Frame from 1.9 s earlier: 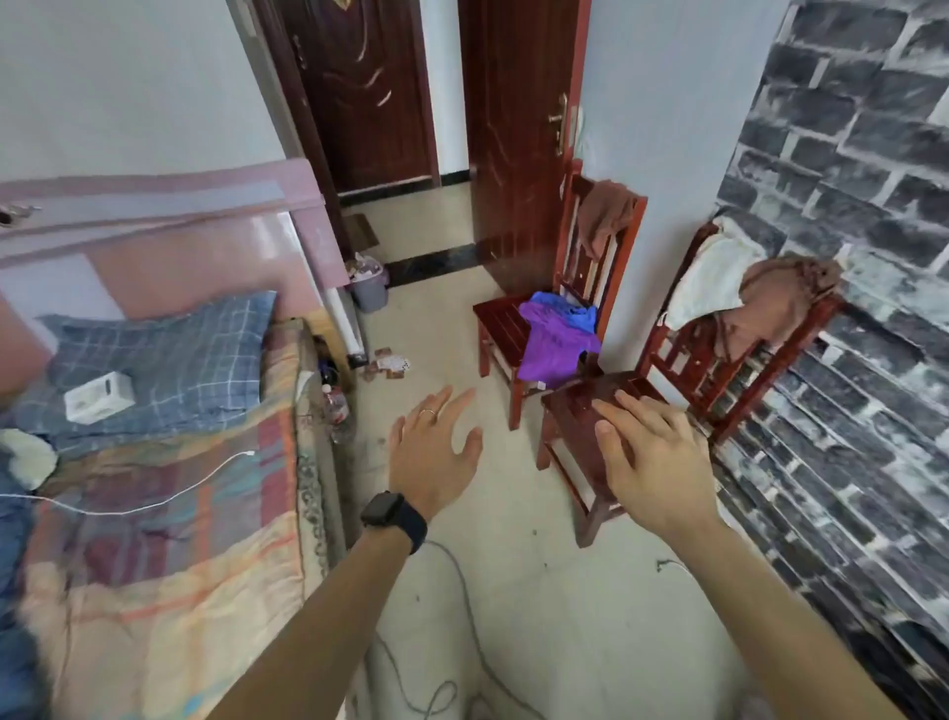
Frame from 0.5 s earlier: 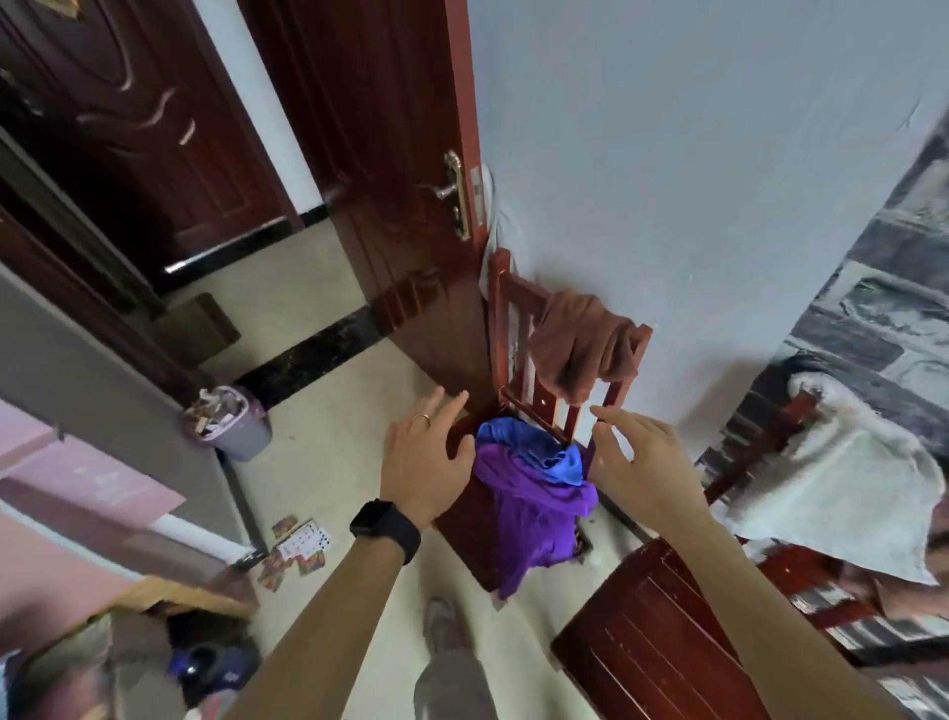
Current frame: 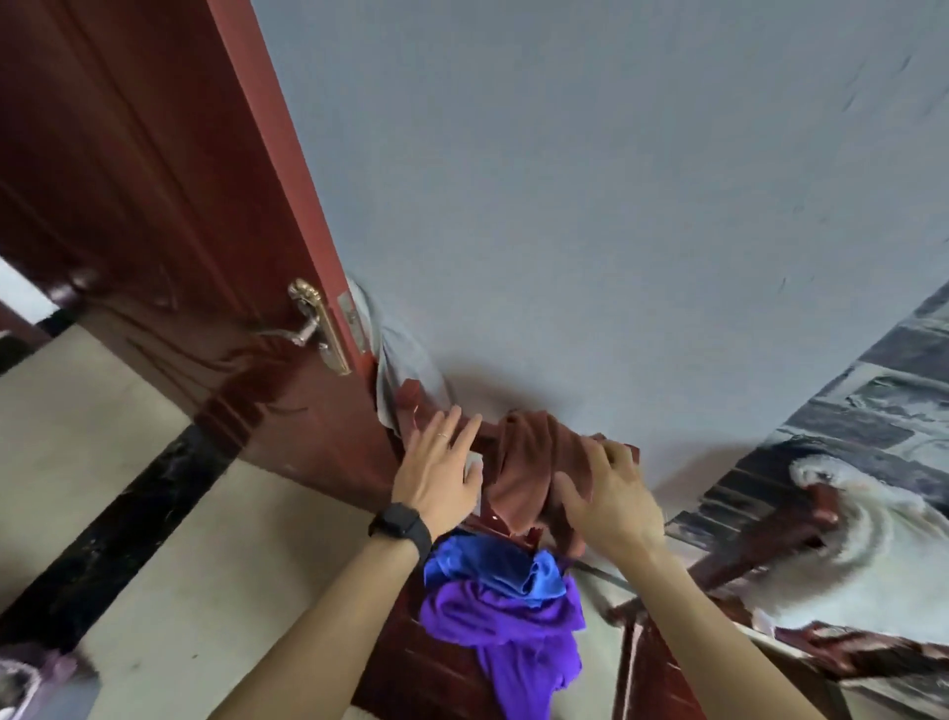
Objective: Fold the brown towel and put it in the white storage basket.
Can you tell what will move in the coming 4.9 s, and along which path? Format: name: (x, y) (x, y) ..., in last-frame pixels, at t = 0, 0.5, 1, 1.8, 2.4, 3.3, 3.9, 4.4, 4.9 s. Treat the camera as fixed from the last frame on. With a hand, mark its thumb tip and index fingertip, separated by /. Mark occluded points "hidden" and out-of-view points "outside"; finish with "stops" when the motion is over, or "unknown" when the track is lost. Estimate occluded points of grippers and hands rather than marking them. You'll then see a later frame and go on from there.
brown towel: (534, 468) (536, 461) (638, 625) outside outside outside outside outside outside
left hand: (476, 461)/(474, 413) (477, 460)/(480, 417) (643, 559)/(638, 577) outside outside outside outside outside outside
right hand: (559, 473)/(577, 440) (564, 471)/(573, 452) (673, 685)/(697, 673) outside outside outside outside outside outside

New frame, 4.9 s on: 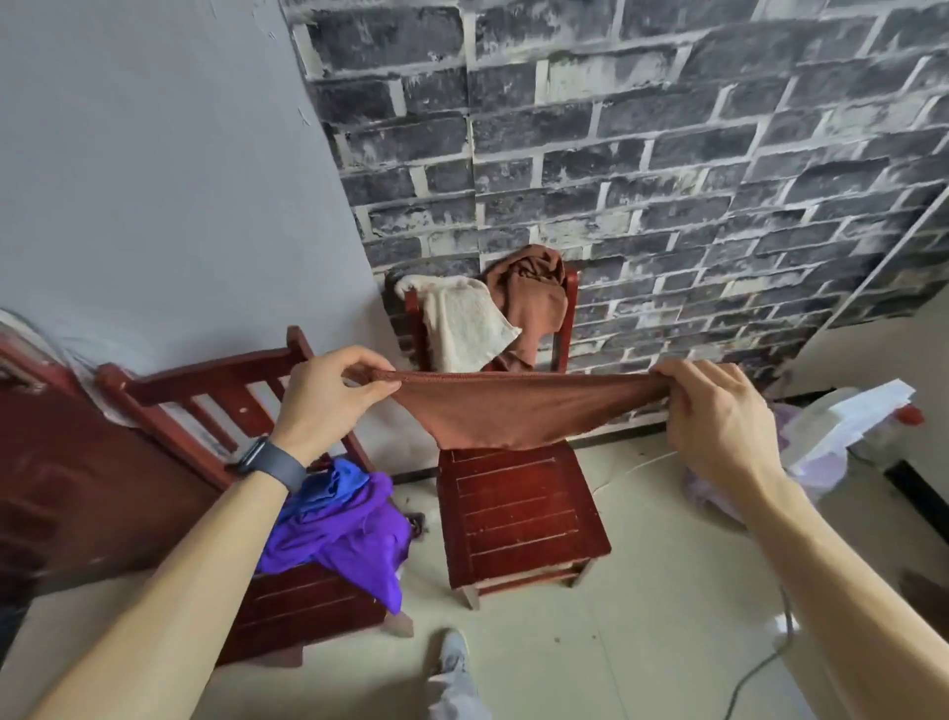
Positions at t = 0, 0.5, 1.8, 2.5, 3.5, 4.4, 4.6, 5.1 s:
brown towel: (519, 407) (523, 551) (504, 522) (507, 528) (504, 514) (509, 464) (507, 419) (510, 464)
left hand: (398, 385)/(393, 376) (439, 638)/(433, 630) (447, 490)/(447, 491) (452, 485)/(450, 484) (415, 503)/(410, 500) (430, 428)/(428, 427) (430, 402)/(428, 400) (429, 505)/(431, 498)
right hand: (682, 391)/(661, 366) (677, 629)/(646, 611) (568, 495)/(563, 497) (565, 483)/(566, 479) (597, 503)/(600, 509) (601, 431)/(606, 428) (602, 403)/(606, 398) (602, 488)/(607, 487)

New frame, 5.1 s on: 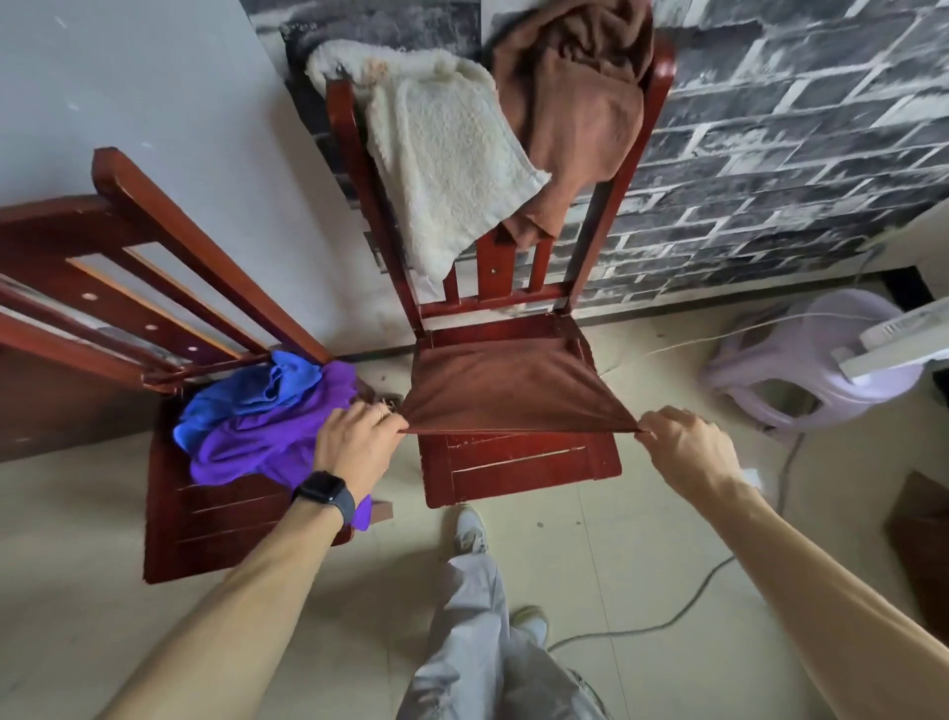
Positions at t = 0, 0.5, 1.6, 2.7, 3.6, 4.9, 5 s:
brown towel: (512, 390) (508, 475) (504, 447) (511, 349) (508, 414) stops
left hand: (392, 443)/(395, 435) (422, 535)/(421, 528) (424, 406)/(428, 399) (416, 353)/(415, 347) (447, 438)/(452, 417) (492, 496)/(485, 503) (488, 499)/(483, 502)
right hand: (642, 433)/(648, 431) (619, 545)/(619, 540) (587, 411)/(584, 405) (621, 363)/(617, 353) (560, 449)/(569, 430) (565, 483)/(571, 484) (566, 485)/(570, 482)

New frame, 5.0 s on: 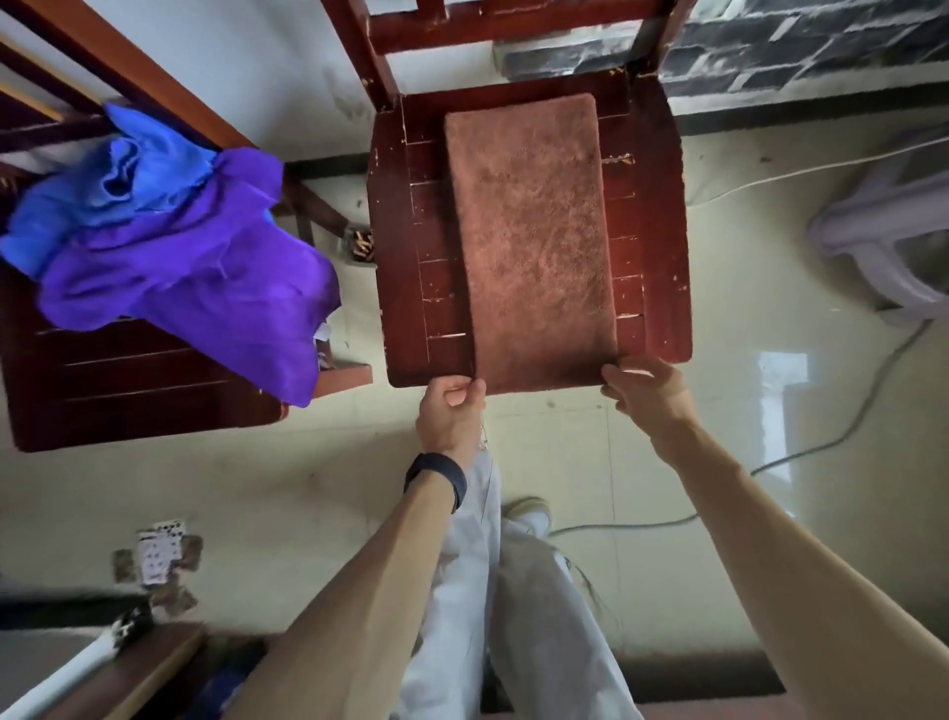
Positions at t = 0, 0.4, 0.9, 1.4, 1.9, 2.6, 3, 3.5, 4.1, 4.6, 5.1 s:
brown towel: (532, 248) (530, 277) (527, 343) (533, 298) (533, 281) (541, 261) (541, 261) (529, 289) (710, 327) hidden hidden
left hand: (480, 381)/(471, 384) (458, 407)/(472, 394) (460, 446)/(453, 430) (473, 238)/(467, 266) (467, 216)/(457, 232) (526, 306)/(532, 248) (521, 310)/(518, 249) (476, 280)/(464, 278) (596, 264)/(619, 227) unknown
right hand: (602, 369)/(609, 365) (605, 397)/(623, 397) (607, 461)/(603, 444) (626, 253)/(618, 274) (610, 214)/(609, 236) (553, 287)/(576, 250) (579, 282)/(615, 250) (577, 284)/(588, 279) (816, 367)/(824, 321) unknown

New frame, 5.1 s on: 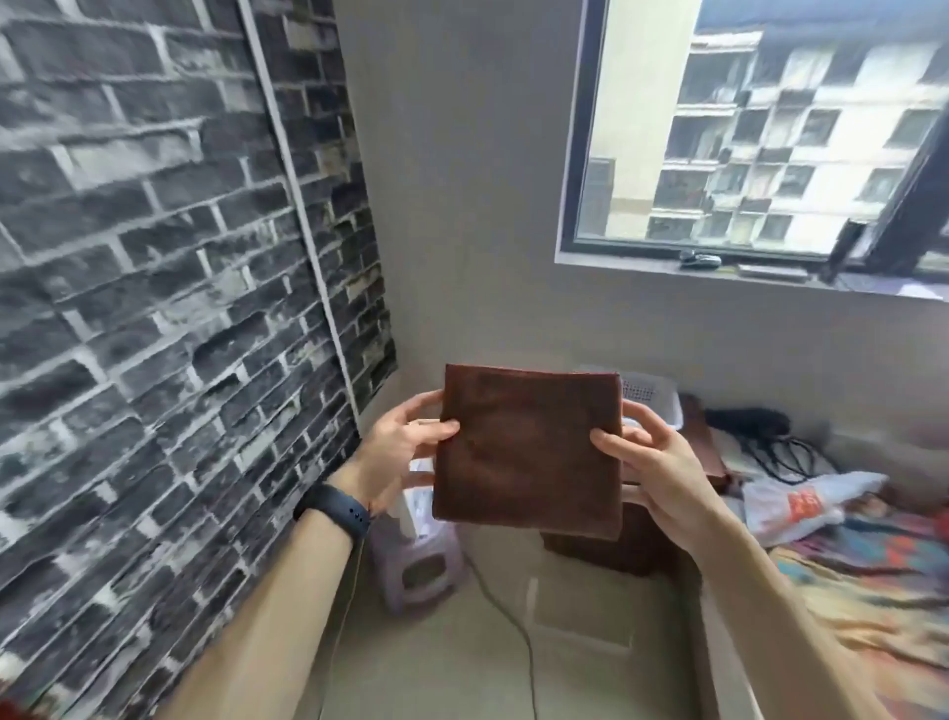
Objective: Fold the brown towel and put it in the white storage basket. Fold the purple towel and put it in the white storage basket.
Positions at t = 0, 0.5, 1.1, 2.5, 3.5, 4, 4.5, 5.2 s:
brown towel: (529, 450) (613, 317) (682, 294) (614, 395) (612, 393) (612, 393) hidden hidden
left hand: (457, 426)/(460, 398) (561, 300)/(564, 284) (639, 288)/(637, 281) (578, 388)/(567, 387) (591, 409)/(597, 390) (580, 393)/(567, 382) (521, 496)/(493, 501) outside
right hand: (593, 437)/(594, 405) (666, 308)/(673, 294) (720, 289)/(721, 281) (638, 398)/(645, 408) (632, 421)/(628, 401) (624, 388)/(609, 386) (544, 433)/(531, 445) outside

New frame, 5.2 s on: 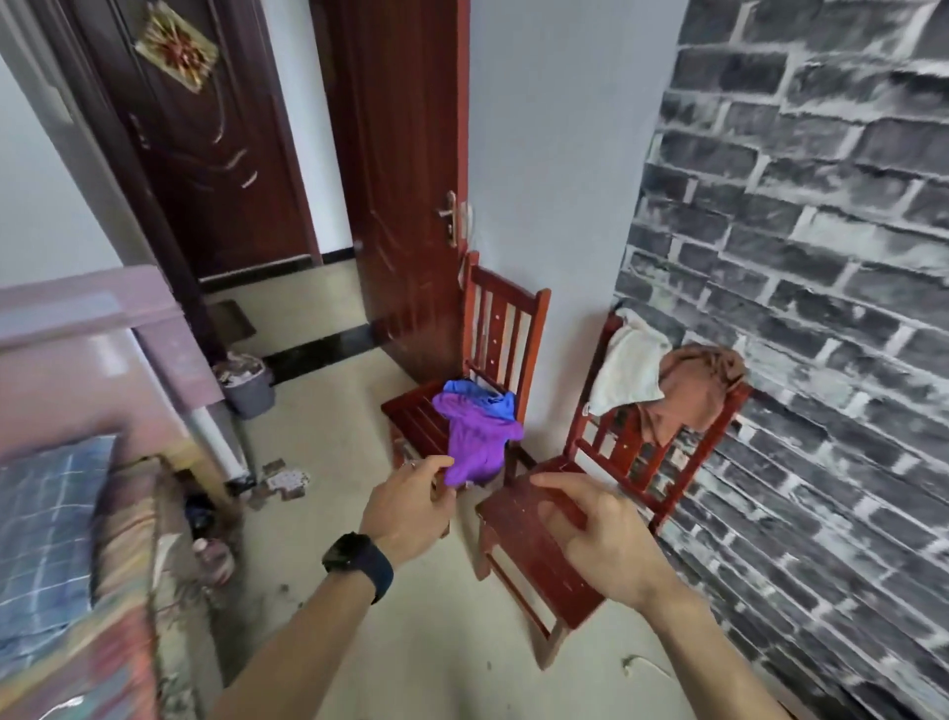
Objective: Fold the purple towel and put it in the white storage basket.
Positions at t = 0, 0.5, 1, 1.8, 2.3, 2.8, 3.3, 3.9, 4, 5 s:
purple towel: (476, 436) (476, 436) (476, 436) (464, 429) (463, 407) (502, 370) (534, 376) (573, 374) (571, 374) (546, 381)
left hand: (452, 485)/(453, 455) (447, 352)/(442, 336) (426, 345)/(425, 339) (421, 418)/(425, 403) (430, 406)/(429, 389) (473, 360)/(487, 358) (546, 330)/(540, 339) (565, 342)/(576, 343) (557, 347)/(579, 337) (572, 342)/(581, 355)
right hand: (544, 510)/(530, 484) (519, 348)/(510, 335) (484, 347)/(481, 343) (463, 412)/(475, 407) (478, 386)/(480, 381) (504, 331)/(506, 324) (526, 354)/(560, 369) (551, 362)/(557, 360) (560, 358)/(565, 352) (541, 425)/(527, 429)

